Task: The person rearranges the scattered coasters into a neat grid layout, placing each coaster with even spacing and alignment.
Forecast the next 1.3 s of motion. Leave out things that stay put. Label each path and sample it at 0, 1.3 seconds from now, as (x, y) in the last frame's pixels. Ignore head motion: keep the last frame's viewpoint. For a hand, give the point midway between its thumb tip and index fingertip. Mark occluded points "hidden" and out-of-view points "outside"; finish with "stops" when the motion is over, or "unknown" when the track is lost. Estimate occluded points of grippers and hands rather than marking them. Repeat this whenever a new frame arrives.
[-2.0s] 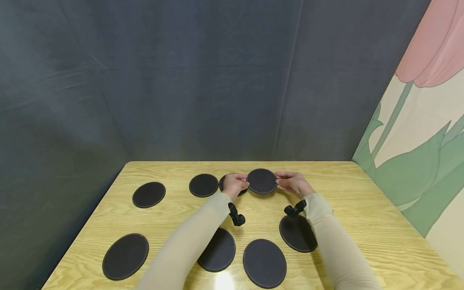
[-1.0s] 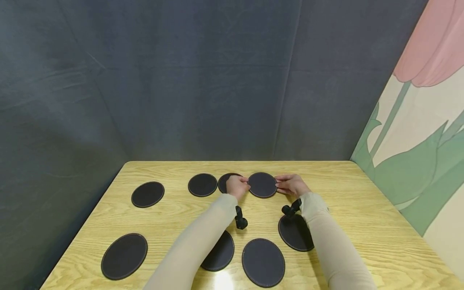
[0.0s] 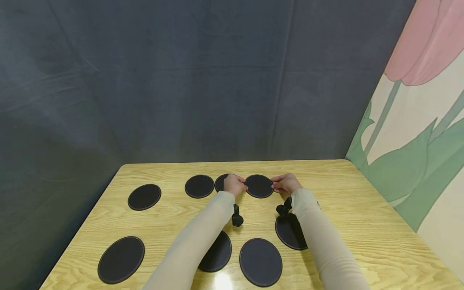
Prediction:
left hand: (252, 185) (240, 173)
right hand: (277, 183) (273, 170)

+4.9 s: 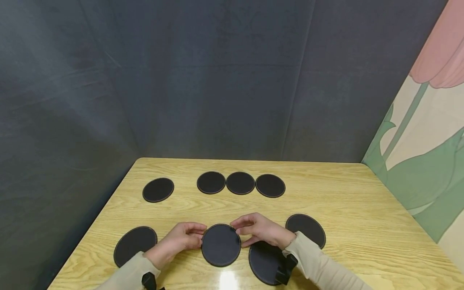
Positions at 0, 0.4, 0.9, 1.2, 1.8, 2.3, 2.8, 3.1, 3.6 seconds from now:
round black coaster: (221, 245) (221, 240) (222, 235) (224, 230) (225, 224) (227, 218) (221, 204) (215, 198) (209, 196)
left hand: (210, 236) (210, 233) (211, 226) (214, 220) (215, 211) (216, 208) (210, 196) (203, 189) (197, 187)
right hand: (239, 228) (240, 226) (241, 224) (243, 220) (246, 214) (248, 209) (241, 195) (235, 188) (228, 187)

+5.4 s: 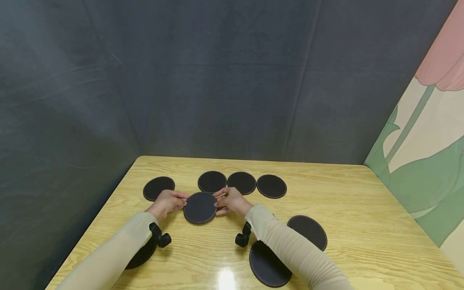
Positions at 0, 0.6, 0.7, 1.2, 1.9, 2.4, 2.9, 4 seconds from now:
left hand: (193, 200) (193, 202) (193, 202) (193, 202) (193, 202) (193, 202) (193, 203) (198, 191)
right hand: (219, 201) (220, 201) (220, 201) (220, 201) (220, 202) (220, 202) (220, 203) (231, 192)

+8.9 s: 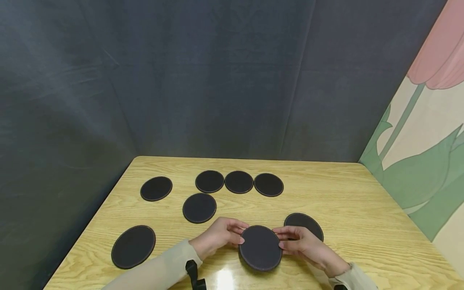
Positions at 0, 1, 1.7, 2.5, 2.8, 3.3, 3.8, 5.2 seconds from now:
round black coaster: (260, 247) (253, 230) (247, 221) (241, 207) (239, 204) (238, 204) (237, 206) (237, 208)
left hand: (252, 234) (243, 218) (237, 210) (232, 197) (231, 195) (229, 195) (229, 197) (229, 200)
right hand: (282, 239) (274, 222) (268, 212) (262, 200) (261, 197) (258, 198) (257, 199) (255, 203)

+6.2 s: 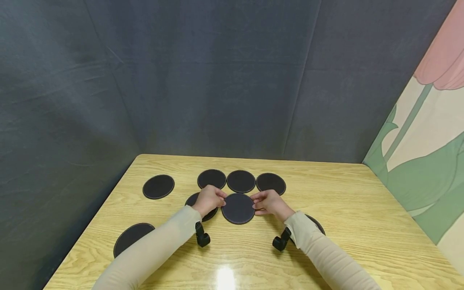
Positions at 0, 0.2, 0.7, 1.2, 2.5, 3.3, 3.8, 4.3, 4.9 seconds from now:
left hand: (231, 201) (231, 201) (231, 201) (231, 201) (245, 192) (281, 214) (290, 224) (296, 228) (296, 225)
right hand: (257, 204) (257, 203) (257, 204) (257, 204) (281, 195) (315, 209) (325, 218) stops

